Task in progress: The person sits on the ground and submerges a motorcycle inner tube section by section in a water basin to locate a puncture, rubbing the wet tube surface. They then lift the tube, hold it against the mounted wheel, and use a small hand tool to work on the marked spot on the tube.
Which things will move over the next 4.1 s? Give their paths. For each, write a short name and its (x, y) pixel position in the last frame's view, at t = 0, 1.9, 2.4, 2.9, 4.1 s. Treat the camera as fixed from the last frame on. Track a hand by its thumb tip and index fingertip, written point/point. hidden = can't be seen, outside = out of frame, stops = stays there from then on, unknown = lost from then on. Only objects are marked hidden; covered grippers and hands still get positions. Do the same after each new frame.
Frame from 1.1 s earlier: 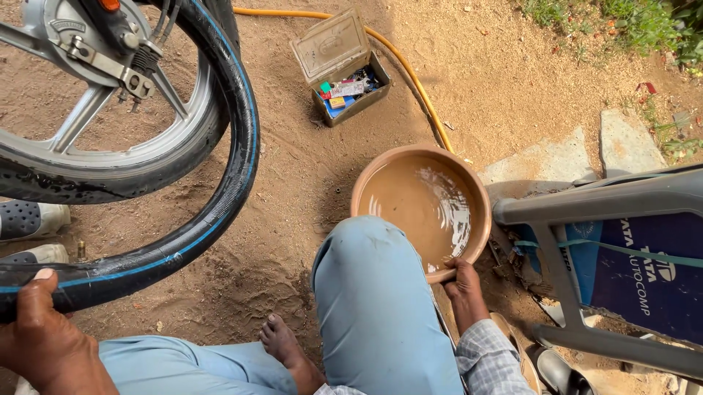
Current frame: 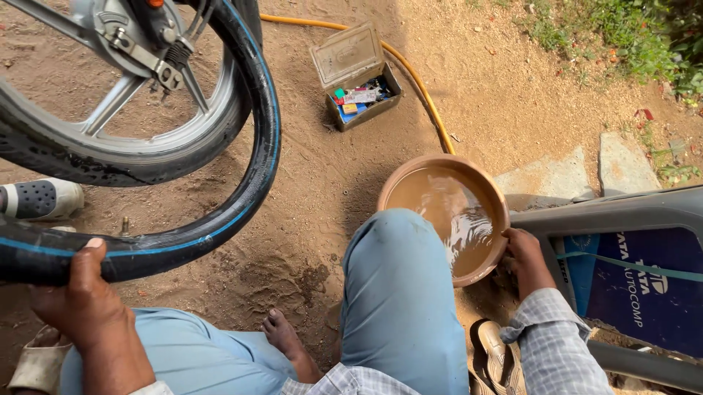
black inner tube with blue stripe: (203, 235) hidden (125, 237) (109, 262) (91, 271)
small steel open-ended wrench: hidden hidden (400, 95) (271, 231) (217, 266)
right hand: (506, 229)/(504, 230) (377, 91)/(381, 83) (411, 113)/(399, 95) (278, 242)/(267, 240) (218, 262)/(212, 274)

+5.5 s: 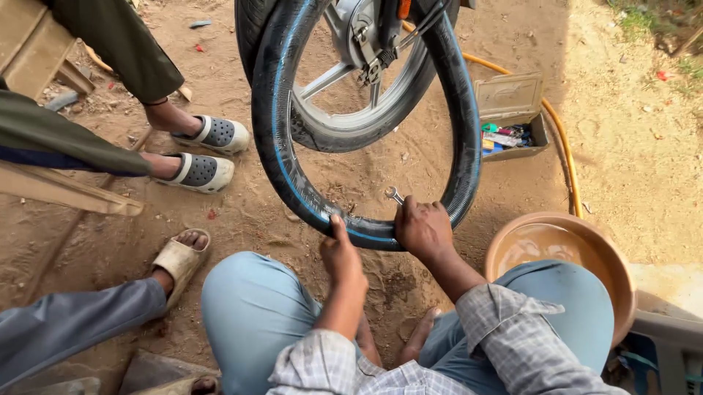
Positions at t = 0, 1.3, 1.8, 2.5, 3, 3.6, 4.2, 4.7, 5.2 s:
black inner tube with blue stripe: (302, 200) (296, 110) (290, 112) (312, 116) (310, 121) (312, 117) (311, 119) (301, 122) (305, 118)
small steel open-ended wrench: (404, 206) (393, 226) (425, 221) (393, 216) (483, 260) (449, 196) (451, 205) (395, 175) (603, 174)
left hand: (337, 210)/(349, 222) (326, 129)/(361, 128) (314, 132)/(348, 120) (347, 136)/(381, 132) (339, 132)/(355, 129) (340, 130)/(350, 126) (341, 130)/(354, 129) (339, 131)/(353, 130) (344, 135)/(361, 128)
right hand: (399, 207)/(411, 212) (397, 229)/(398, 216) (426, 225)/(428, 211) (396, 204)/(379, 212) (437, 231)/(432, 202) (415, 210)/(418, 197) (406, 201)/(405, 188) (395, 198)/(394, 190) (512, 184)/(492, 168)

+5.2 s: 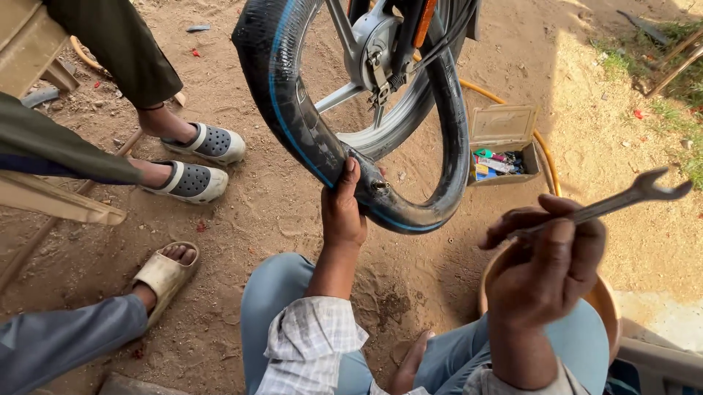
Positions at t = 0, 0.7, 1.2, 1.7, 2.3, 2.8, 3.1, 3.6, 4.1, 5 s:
black inner tube with blue stripe: (310, 143) (314, 144) (314, 142) (308, 150) (306, 149) (317, 151) (318, 150) (314, 149) (328, 151) (318, 147)
small steel open-ended wrench: (599, 208) (439, 210) (516, 212) (430, 216) (397, 230) (388, 244) (377, 237) (378, 222) (406, 205) (394, 204)
left hand: (348, 161)/(363, 154) (347, 164)/(371, 161) (345, 162)/(369, 160) (347, 167)/(367, 164) (351, 171)/(371, 168) (360, 172)/(372, 167) (359, 169)/(375, 171) (356, 171)/(368, 174) (367, 175)/(373, 176) (354, 166)/(362, 165)
right hand: (516, 215)/(496, 199) (442, 225)/(434, 217) (443, 229)/(434, 222) (430, 239)/(423, 233) (398, 251)/(396, 239) (395, 238)/(379, 246) (387, 225)/(369, 233) (382, 223)/(369, 230) (407, 204)/(396, 209) (407, 228)/(396, 194)

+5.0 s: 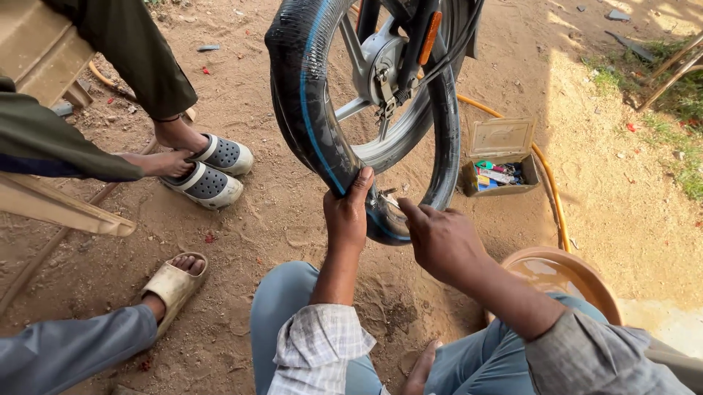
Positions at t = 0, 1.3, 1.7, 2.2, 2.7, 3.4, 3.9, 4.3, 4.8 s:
black inner tube with blue stripe: (330, 154) (330, 158) (325, 158) (334, 157) (339, 158) (330, 157) (332, 156) (347, 158) (334, 161)
small steel open-ended wrench: (400, 207) (394, 177) (393, 217) (392, 166) (408, 212) (401, 208) (408, 199) (413, 192) (415, 208)
left hand: (364, 171)/(370, 171) (368, 177)/(371, 173) (366, 172)/(374, 179) (374, 176)/(379, 178) (373, 171)/(377, 174) (368, 172)/(374, 174) (375, 182)/(376, 183) (387, 174)/(392, 180) (373, 177)/(376, 182)
right hand: (413, 230)/(402, 198) (397, 173)/(393, 172) (407, 246)/(413, 226) (396, 156)/(394, 154) (423, 233)/(421, 218) (418, 228)/(423, 226) (397, 194)/(402, 183) (425, 186)/(420, 186) (435, 231)/(436, 227)

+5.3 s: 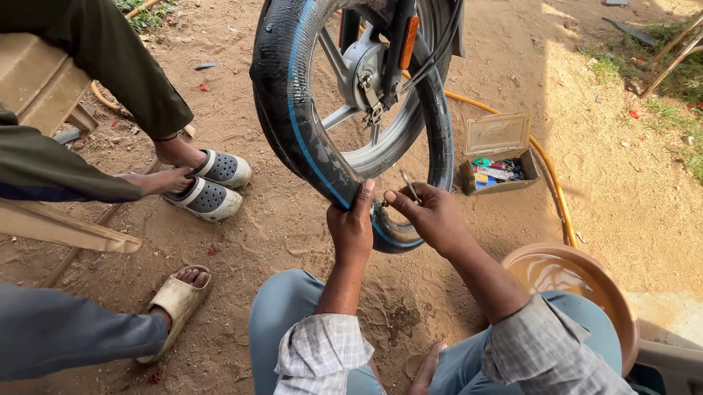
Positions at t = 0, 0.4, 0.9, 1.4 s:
small steel open-ended wrench: (411, 189) (394, 207) (393, 201) (395, 197)
right hand: (390, 197)/(399, 205) (381, 209)/(390, 197) stops

